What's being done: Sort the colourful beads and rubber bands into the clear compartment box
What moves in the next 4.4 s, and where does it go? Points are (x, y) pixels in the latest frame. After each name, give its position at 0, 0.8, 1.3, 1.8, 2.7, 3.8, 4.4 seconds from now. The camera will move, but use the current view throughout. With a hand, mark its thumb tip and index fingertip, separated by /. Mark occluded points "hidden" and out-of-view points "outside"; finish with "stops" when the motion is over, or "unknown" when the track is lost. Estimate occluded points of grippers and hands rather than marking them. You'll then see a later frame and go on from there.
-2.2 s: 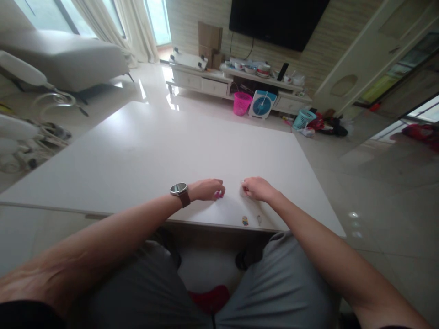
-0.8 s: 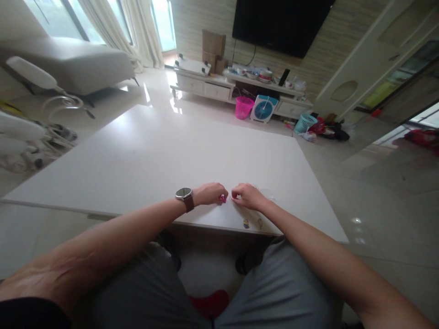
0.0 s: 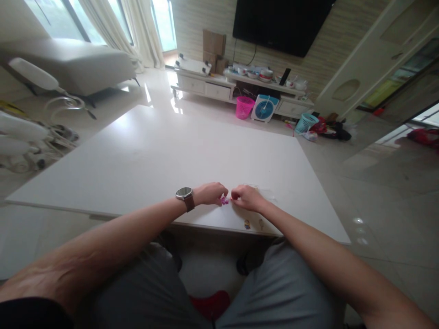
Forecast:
left hand: (222, 203)/(224, 200) (221, 202)/(222, 200) (221, 202)/(221, 200) (220, 202)/(221, 202) (220, 203)/(223, 199) (217, 195)/(221, 195) (234, 193)/(232, 193)
right hand: (233, 200)/(234, 201) (233, 202)/(228, 201) (231, 203)/(226, 200) (229, 203)/(228, 202) (240, 193)/(235, 192) (248, 194)/(248, 196) (234, 192)/(233, 195)

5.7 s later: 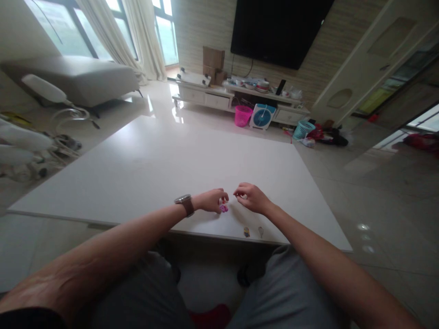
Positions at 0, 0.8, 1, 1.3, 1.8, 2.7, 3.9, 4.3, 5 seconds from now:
bunch of pink beads: (224, 208) (224, 209) (217, 206) (217, 196) hidden hidden (218, 199) (219, 195) (218, 194)
left hand: (221, 210)/(228, 203) (226, 210)/(226, 209) (220, 205)/(222, 204) (218, 210)/(224, 197) (221, 214)/(228, 210) (224, 204)/(225, 206) (220, 201)/(220, 204) (220, 196)/(219, 200) (217, 200)/(223, 199)
right hand: (238, 197)/(234, 198) (239, 197)/(234, 199) (240, 195)/(235, 197) (241, 195)/(237, 197) (240, 197)/(236, 199) (240, 197)/(236, 199) (240, 197)/(236, 198) (251, 189)/(248, 190) (258, 204)/(256, 204)

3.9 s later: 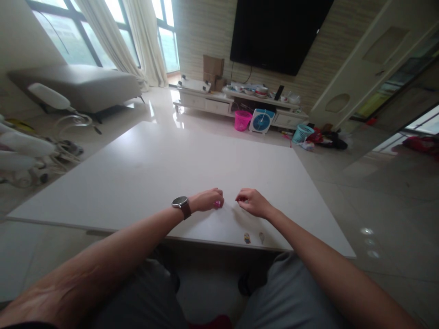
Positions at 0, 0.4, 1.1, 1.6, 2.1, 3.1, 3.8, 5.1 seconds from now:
blue bead: hidden (253, 208) (253, 208) (253, 208) (240, 207) hidden (211, 212) (211, 216)
left hand: (220, 206)/(220, 209) (220, 200)/(218, 205) (216, 205)/(222, 204) (205, 204)/(209, 201) (236, 221)/(238, 208) (206, 208)/(209, 213) (206, 214)/(211, 216) (204, 213)/(205, 217)
right hand: (240, 201)/(236, 203) (251, 194)/(248, 194) (258, 209)/(256, 209) (258, 209)/(257, 209) (242, 210)/(243, 209) (257, 208)/(254, 208) stops

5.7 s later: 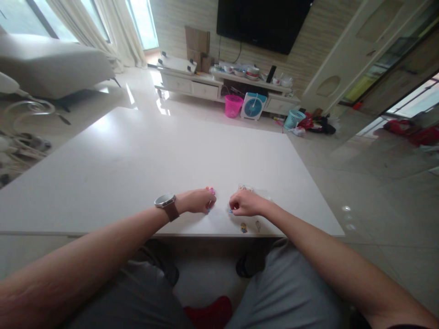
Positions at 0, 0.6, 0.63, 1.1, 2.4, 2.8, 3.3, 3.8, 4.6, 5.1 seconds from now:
blue bead: (232, 211) (229, 216) (229, 216) (229, 214) (212, 207) stops
teal bead: hidden hidden hidden hidden (247, 194) (226, 210) (223, 208) (223, 208) (218, 205) (214, 205)
left hand: (206, 212)/(208, 211) (213, 214)/(217, 214) (214, 214)/(218, 214) (226, 219)/(229, 215) (209, 208)/(213, 206) (214, 210)/(215, 211) (216, 212)/(219, 207) (219, 210)/(222, 205) (219, 209)/(219, 208) (210, 209)/(213, 206)
right hand: (236, 211)/(235, 213) (236, 210)/(233, 212) (237, 209)/(234, 212) (247, 189)/(244, 189) (251, 194)/(249, 193) (231, 209)/(229, 210) (231, 203)/(228, 203) (240, 195)/(236, 195) (244, 191)/(241, 191) (251, 197)/(249, 196)

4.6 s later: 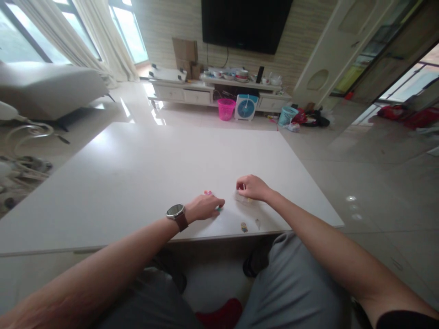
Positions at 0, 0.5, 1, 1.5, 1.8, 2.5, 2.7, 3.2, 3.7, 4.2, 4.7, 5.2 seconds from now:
left hand: (218, 211)/(219, 210) (210, 212)/(212, 209) (211, 214)/(214, 212) (207, 217)/(210, 207) (208, 217)/(213, 209) (211, 212)/(215, 214) (211, 212)/(216, 213) (217, 211)/(218, 205) (224, 203)/(224, 200) (221, 201)/(224, 202) (210, 204)/(211, 206) (211, 212)/(213, 208)
right hand: (242, 191)/(239, 192) (249, 196)/(247, 196) (251, 196)/(247, 197) (250, 195)/(248, 197) (252, 196)/(249, 198) (252, 196)/(248, 198) (253, 196)/(249, 198) (249, 191)/(247, 193) (229, 198)/(228, 198) (228, 197)/(227, 195) (233, 197)/(229, 195) (233, 196)/(231, 197)

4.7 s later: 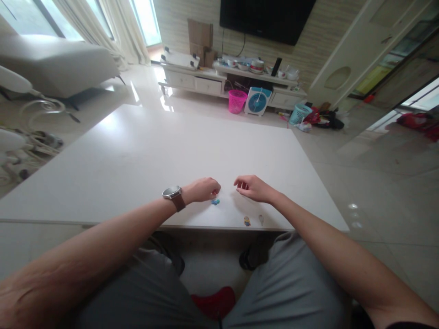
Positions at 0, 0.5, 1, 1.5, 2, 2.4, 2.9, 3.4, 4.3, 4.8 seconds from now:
left hand: (214, 195)/(215, 197) (215, 203)/(218, 199) (215, 203)/(219, 203) (214, 202)/(219, 202) (212, 202)/(219, 201) (213, 203)/(218, 200) (214, 203)/(218, 200) (214, 202)/(219, 199) (217, 205)/(224, 199) (227, 211)/(239, 208)
right hand: (239, 190)/(235, 189) (239, 190)/(236, 190) (239, 191)/(236, 191) (243, 186)/(240, 187) (242, 187)/(240, 188) (257, 186)/(254, 187) (259, 193)/(255, 193) (258, 193)/(254, 194) (237, 201)/(237, 203) (242, 188)/(240, 189)

